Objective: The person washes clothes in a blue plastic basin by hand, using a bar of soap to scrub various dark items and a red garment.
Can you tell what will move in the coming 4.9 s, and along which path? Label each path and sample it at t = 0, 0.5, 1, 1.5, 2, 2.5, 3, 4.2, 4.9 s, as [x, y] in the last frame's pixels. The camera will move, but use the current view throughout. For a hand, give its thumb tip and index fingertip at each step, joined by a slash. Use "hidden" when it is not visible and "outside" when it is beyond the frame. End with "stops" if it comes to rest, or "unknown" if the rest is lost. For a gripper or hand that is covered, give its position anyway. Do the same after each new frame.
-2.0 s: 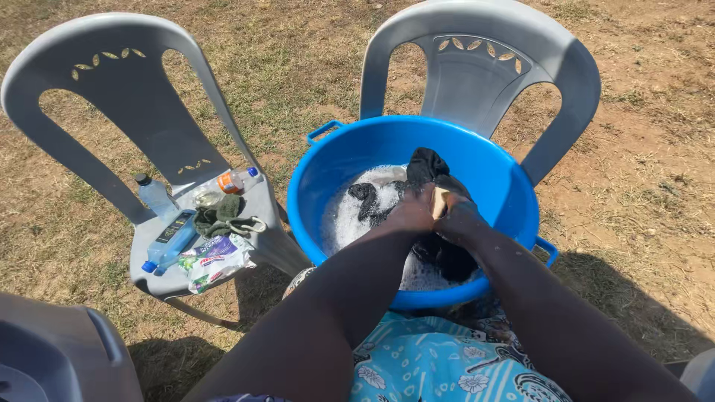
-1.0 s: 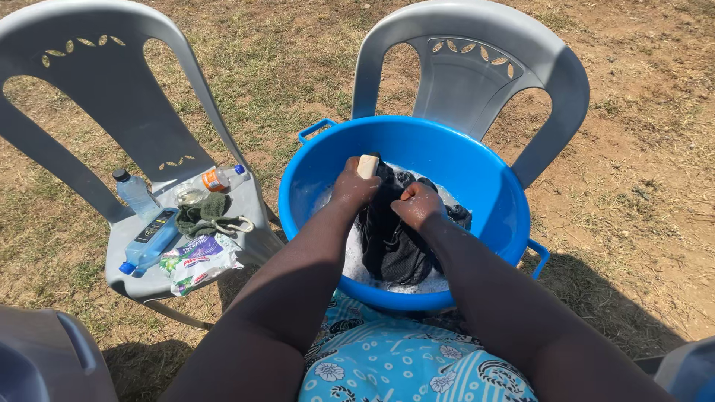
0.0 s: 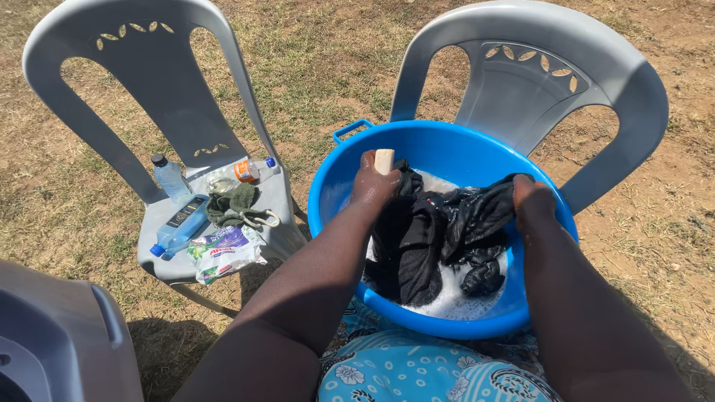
black garment with white stripes: [436, 231] [429, 232] [430, 248] [428, 248] [459, 188] [418, 228] [408, 246] [446, 278] [441, 274]
left hand: [396, 175]/[376, 153] [391, 165]/[365, 149] [435, 218]/[426, 205] [423, 229]/[424, 217] [387, 188]/[395, 179] [398, 200]/[397, 172] [391, 206]/[390, 199] [476, 227]/[471, 218] [448, 208]/[437, 195]
right hand: [505, 187]/[504, 185] [392, 257]/[393, 246] [469, 202]/[481, 194] [475, 195]/[460, 185] [614, 53]/[588, 41] [415, 180]/[422, 176] [406, 192]/[409, 190] [467, 210]/[443, 210] [460, 215]/[444, 194]

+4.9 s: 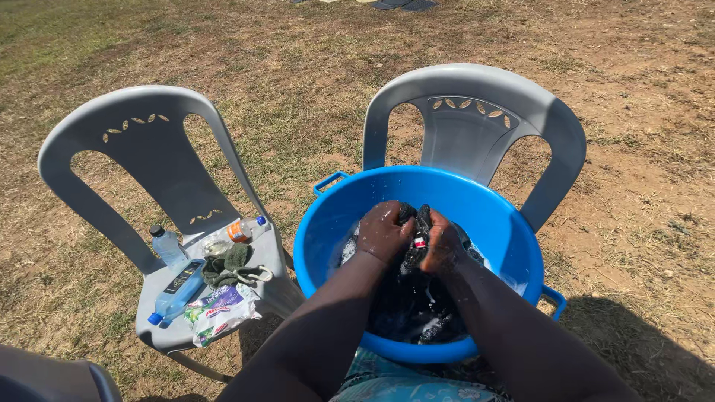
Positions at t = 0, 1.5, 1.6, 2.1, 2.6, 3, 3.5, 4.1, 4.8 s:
black garment with white stripes: [413, 279] [399, 249] [401, 248] [409, 262] [412, 260] [400, 255] [399, 257] [408, 260] [416, 251]
left hand: [413, 219]/[402, 210] [395, 276]/[392, 265] [392, 270]/[389, 262] [395, 248]/[392, 234] [379, 243]/[373, 221] [381, 282]/[388, 263] [383, 276]/[389, 233] [390, 241]/[387, 218] [384, 228]/[386, 215]
right hand: [418, 222]/[406, 208] [411, 236]/[413, 230] [409, 244]/[416, 240] [434, 208]/[417, 223] [436, 211]/[437, 209] [438, 221]/[428, 210] [432, 229]/[419, 219] [421, 222]/[423, 236] [462, 205]/[457, 194]

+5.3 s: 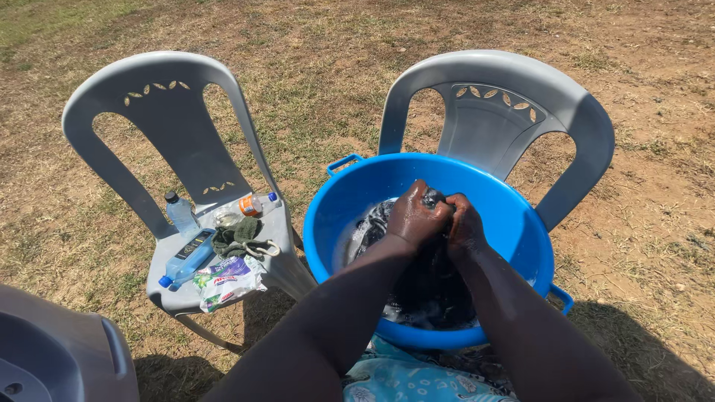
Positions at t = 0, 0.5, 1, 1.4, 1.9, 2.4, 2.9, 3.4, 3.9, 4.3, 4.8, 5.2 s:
black garment with white stripes: [425, 262] [423, 261] [415, 242] [407, 248] [405, 240] [422, 243] [409, 230] [431, 251] [433, 254] [429, 247] [423, 270] [422, 254]
left hand: [449, 213]/[434, 199] [429, 215]/[421, 201] [394, 207]/[384, 182] [394, 201]/[388, 192] [416, 264]/[399, 255] [401, 214]/[416, 211] [395, 170]/[395, 176] [421, 254]/[407, 230] [422, 243]/[419, 231] [405, 200]/[415, 208] [465, 220]/[456, 229] [412, 199]/[406, 195]
right hand: [434, 214]/[435, 203] [428, 225]/[431, 211] [448, 190]/[434, 189] [414, 223]/[415, 207] [425, 215]/[425, 211] [456, 195]/[452, 187] [443, 218]/[439, 198] [458, 208]/[450, 203] [465, 197]/[456, 197] [473, 196]/[454, 202] [449, 199]/[433, 202] [452, 197]/[428, 199]

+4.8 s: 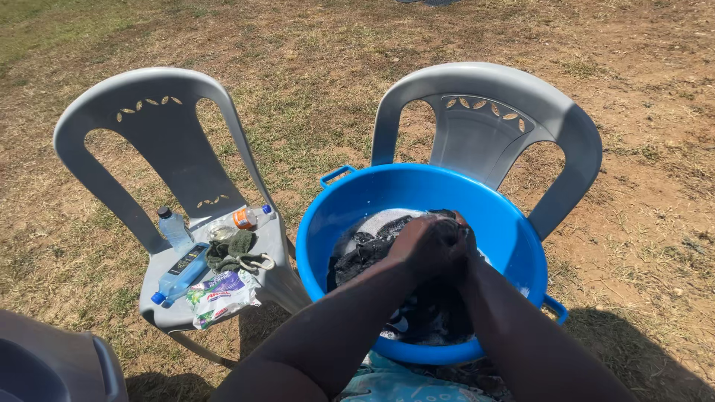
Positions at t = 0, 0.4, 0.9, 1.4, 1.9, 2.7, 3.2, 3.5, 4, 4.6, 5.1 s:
cream bar of soap: hidden hidden hidden hidden [424, 253] hidden hidden hidden hidden hidden [421, 272]
black garment with white stripes: [419, 279] [417, 263] [415, 263] [419, 271] [398, 263] [434, 262] [406, 258] [396, 242] [408, 270] [411, 251] [397, 244]
left hand: [457, 229]/[450, 237] [406, 209]/[400, 205] [407, 224]/[408, 217] [423, 203]/[417, 212] [354, 186]/[343, 181] [405, 241]/[404, 238] [387, 198]/[391, 198] [371, 189]/[378, 187] [444, 211]/[439, 230] [401, 230]/[401, 219] [378, 196]/[384, 193]
right hand: [443, 207]/[427, 210] [445, 205]/[422, 208] [451, 200]/[438, 203] [441, 207]/[427, 209] [433, 262]/[439, 245] [507, 208]/[511, 203] [423, 218]/[406, 240] [433, 209]/[418, 206] [444, 212]/[433, 211] [441, 213]/[439, 219] [430, 208]/[419, 210]

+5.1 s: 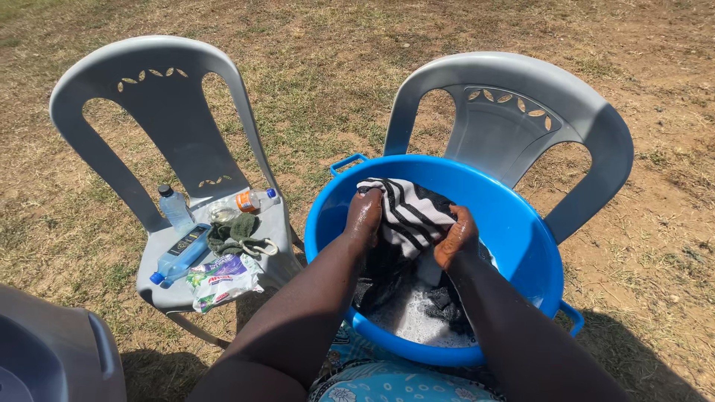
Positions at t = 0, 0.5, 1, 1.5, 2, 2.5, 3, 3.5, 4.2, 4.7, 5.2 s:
black garment with white stripes: [404, 240] [414, 253] [410, 249] [413, 257] [415, 259] [422, 270] [425, 264] [404, 243] [422, 262] [419, 262] [397, 231]
left hand: [389, 190]/[396, 187] [446, 197]/[425, 207] [399, 196]/[379, 189] [413, 231]/[412, 225] [413, 242]/[413, 234] [449, 213]/[439, 223] [425, 199]/[413, 213] [385, 195]/[386, 190] [444, 212]/[439, 218] [416, 220]/[411, 217] [361, 183]/[353, 164]
right hand: [441, 204]/[429, 206] [443, 199]/[425, 196] [462, 199]/[444, 191] [452, 212]/[463, 194] [460, 212]/[458, 216] [439, 214]/[436, 221] [451, 206]/[451, 217] [426, 225]/[421, 209] [448, 194]/[434, 196] [443, 214]/[428, 208] [466, 203]/[462, 222]

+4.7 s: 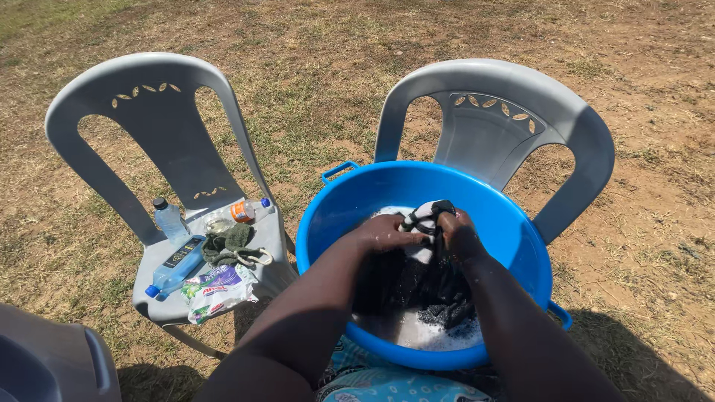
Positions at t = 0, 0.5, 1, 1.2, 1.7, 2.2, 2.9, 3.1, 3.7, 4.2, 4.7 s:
black garment with white stripes: [413, 266] [392, 235] [407, 260] [406, 263] [389, 262] [398, 266] [388, 261] [408, 286] [413, 275] [412, 287] [407, 274]
left hand: [411, 225]/[405, 221] [355, 189]/[348, 170] [406, 197]/[403, 209] [410, 210]/[408, 208] [466, 272]/[467, 264] [401, 211]/[402, 198] [455, 254]/[450, 246] [440, 230]/[435, 240] [401, 207]/[406, 222] [442, 256]/[442, 262] [397, 216]/[392, 218]
right hand: [436, 219]/[422, 213] [459, 208]/[456, 226] [433, 215]/[424, 200] [412, 237]/[403, 221] [436, 211]/[427, 214] [400, 244]/[396, 239] [449, 218]/[440, 225] [436, 219]/[430, 229] [452, 213]/[449, 230] [470, 203]/[451, 231] [431, 234]/[424, 229]

